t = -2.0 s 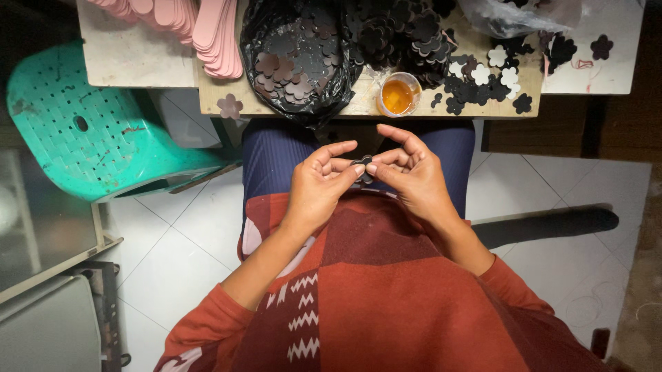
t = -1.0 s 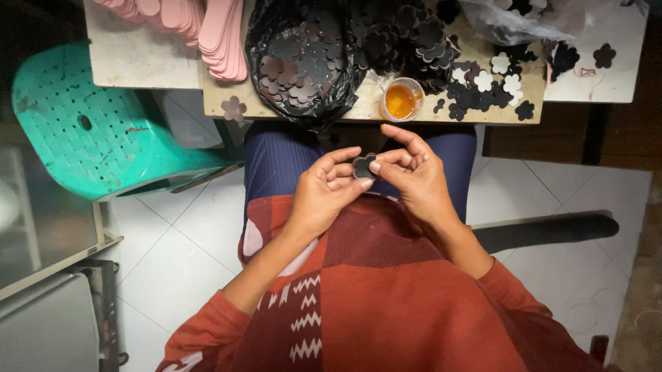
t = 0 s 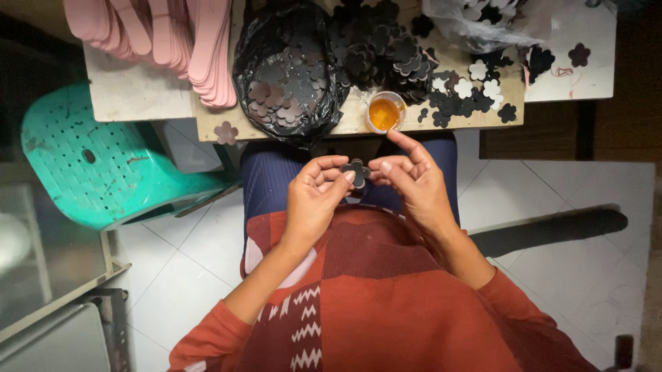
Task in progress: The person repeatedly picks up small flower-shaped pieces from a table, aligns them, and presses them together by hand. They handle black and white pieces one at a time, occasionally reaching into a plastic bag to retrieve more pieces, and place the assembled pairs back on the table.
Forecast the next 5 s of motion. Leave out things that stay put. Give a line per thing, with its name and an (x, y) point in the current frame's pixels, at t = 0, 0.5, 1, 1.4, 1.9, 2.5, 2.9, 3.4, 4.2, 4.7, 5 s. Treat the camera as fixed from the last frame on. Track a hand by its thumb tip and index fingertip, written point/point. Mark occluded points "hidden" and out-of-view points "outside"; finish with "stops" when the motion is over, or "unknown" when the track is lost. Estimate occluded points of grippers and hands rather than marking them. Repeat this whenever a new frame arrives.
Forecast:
black layered flower pair: (356, 173) (378, 173) (381, 175) (378, 176) (371, 177) (364, 172) (359, 179) (366, 132) hidden hidden hidden
left hand: (350, 176)/(346, 160) (371, 183)/(354, 146) (374, 187)/(356, 149) (373, 185)/(356, 150) (356, 173)/(349, 149) (357, 171)/(347, 147) (355, 173)/(347, 146) (334, 164)/(333, 146) (353, 175)/(358, 167) (350, 182)/(353, 171) (359, 183)/(361, 172)
right hand: (384, 166)/(389, 135) (388, 172)/(402, 137) (390, 173)/(404, 139) (389, 173)/(400, 138) (383, 173)/(395, 138) (382, 170)/(391, 135) (364, 186)/(377, 139) (376, 135)/(391, 94) (468, 100)/(494, 67) (484, 85)/(515, 51) (485, 99)/(504, 75)

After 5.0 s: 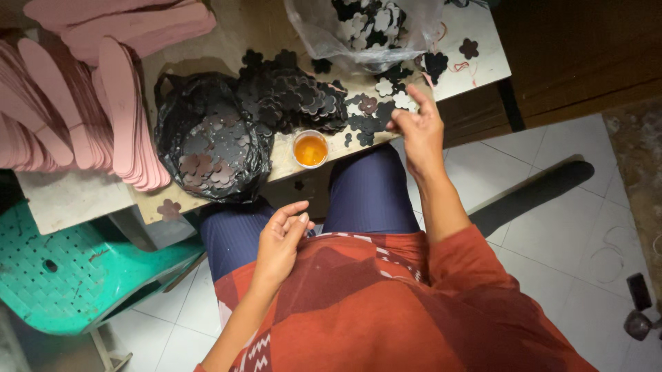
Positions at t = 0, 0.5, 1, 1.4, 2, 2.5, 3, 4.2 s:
black flower cutout: (394, 125) (313, 203) (312, 210) (312, 209) (317, 215) (321, 199) (432, 112) (420, 102)
left hand: (306, 217)/(308, 205) (315, 207)/(305, 192) (299, 207)/(299, 195) (309, 213)/(299, 195) (306, 213)/(304, 194) (297, 212)/(296, 194) (300, 218)/(305, 209) (322, 208)/(308, 181)
right hand: (395, 110)/(407, 84) (327, 201)/(323, 164) (322, 208)/(322, 168) (321, 213)/(319, 171) (323, 211)/(321, 170) (333, 198)/(336, 157) (430, 110)/(453, 81) (334, 202)/(333, 159)

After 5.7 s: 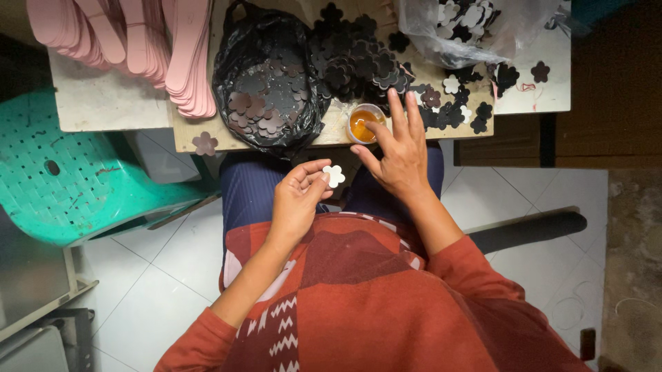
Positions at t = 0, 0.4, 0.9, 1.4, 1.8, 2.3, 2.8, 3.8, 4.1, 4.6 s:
black flower cutout with white back: (333, 176) (334, 175) (336, 172) (349, 175) (350, 176) (354, 174) (346, 163) (349, 156) (353, 165) (350, 175)
brown flower cutout: hidden hidden hidden hidden hidden hidden hidden (297, 117) (331, 160) (344, 177)
left hand: (326, 175)/(329, 162) (326, 175)/(328, 162) (326, 174)/(326, 156) (337, 176)/(337, 151) (336, 174)/(336, 151) (341, 172)/(340, 144) (308, 140)/(311, 126) (283, 114)/(289, 99) (323, 155)/(326, 137) (334, 171)/(346, 156)
right hand: (355, 148)/(368, 125) (357, 162)/(373, 139) (365, 187)/(368, 175) (364, 188)/(355, 175) (366, 193)/(356, 184) (371, 178)/(379, 148) (362, 168)/(376, 130) (364, 160)/(378, 119) (370, 167)/(381, 122) (368, 176)/(376, 128)

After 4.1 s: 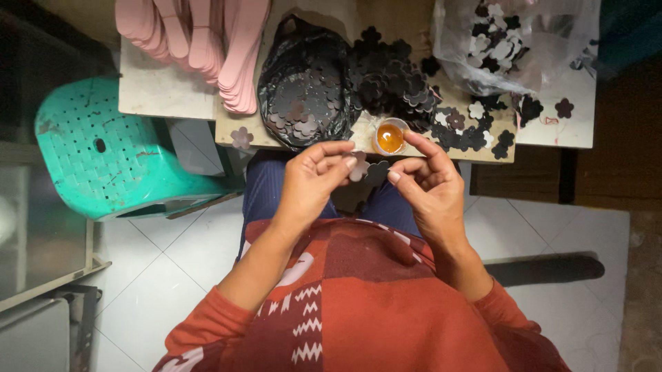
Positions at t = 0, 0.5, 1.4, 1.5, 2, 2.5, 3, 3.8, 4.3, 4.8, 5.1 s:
black flower cutout with white back: (378, 173) (373, 182) (372, 183) (371, 182) (366, 182) stops
brown flower cutout: (357, 166) (367, 183) (369, 182) (369, 181) stops
left hand: (350, 160)/(354, 145) (359, 176)/(372, 164) (354, 175)/(368, 164) (359, 178)/(367, 162) (362, 185)/(363, 161) (360, 182)/(364, 162) (360, 184)/(361, 160) (358, 182)/(352, 157) (364, 188)/(354, 159) (364, 188)/(358, 161) (359, 185)/(354, 160)
right hand: (394, 176)/(408, 136) (390, 184)/(403, 141) (388, 182)/(400, 141) (386, 181)/(398, 141) (381, 184)/(394, 143) (380, 183)/(393, 144) (378, 188)/(387, 148) (382, 183)/(394, 147) (379, 178)/(392, 145) (379, 180)/(393, 146) (374, 185)/(387, 150)

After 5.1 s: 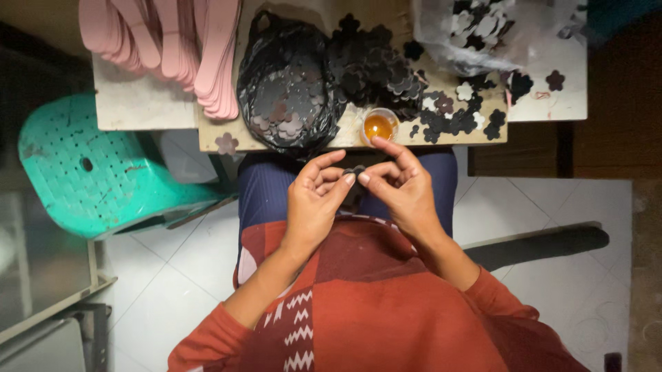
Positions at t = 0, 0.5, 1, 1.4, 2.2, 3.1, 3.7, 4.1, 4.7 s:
black flower cutout with white back: hidden hidden hidden (431, 136) (431, 135) (361, 172) (350, 169) stops
left hand: (350, 179)/(343, 154) (339, 172)/(337, 153) (332, 177)/(331, 158) (349, 176)/(350, 159) (345, 182)/(345, 166) (353, 175)/(353, 155) (342, 171)/(342, 151) (348, 180)/(328, 140) (341, 175)/(334, 142)
right hand: (365, 178)/(375, 141) (360, 176)/(369, 136) (408, 70)/(440, 32) (447, 126)/(470, 94) (433, 139)/(463, 98) (373, 187)/(384, 155) (387, 177)/(378, 162) (382, 181)/(369, 171) (369, 191)/(355, 173)

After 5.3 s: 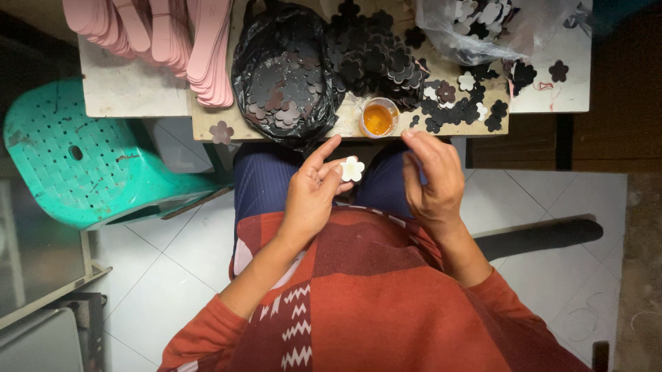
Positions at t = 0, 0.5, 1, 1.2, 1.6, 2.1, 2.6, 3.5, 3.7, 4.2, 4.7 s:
black flower cutout with white back: (352, 168) (357, 175) (359, 170) (358, 171) (366, 164) (366, 173) (361, 181) (356, 183) (356, 182) (352, 177) (355, 172)
brown flower cutout: hidden hidden hidden (277, 103) (313, 104) (345, 173) (349, 179) (353, 181) (354, 180) (352, 177) (355, 172)
left hand: (340, 168)/(338, 138) (347, 168)/(351, 145) (282, 106)/(273, 93) (279, 99)/(275, 96) (303, 105)/(305, 106) (343, 168)/(347, 152) (332, 164)/(350, 152) (336, 166)/(352, 156) (341, 169)/(353, 155) (348, 176)/(349, 151) (352, 180)/(345, 149)
right hand: (406, 155)/(405, 136) (371, 178)/(376, 151) (375, 173)/(381, 142) (373, 173)/(379, 143) (379, 169)/(391, 135) (382, 173)/(387, 138) (376, 176)/(381, 140) (372, 178)/(376, 140) (370, 177)/(375, 139) (382, 166)/(391, 130) (367, 179)/(375, 138)

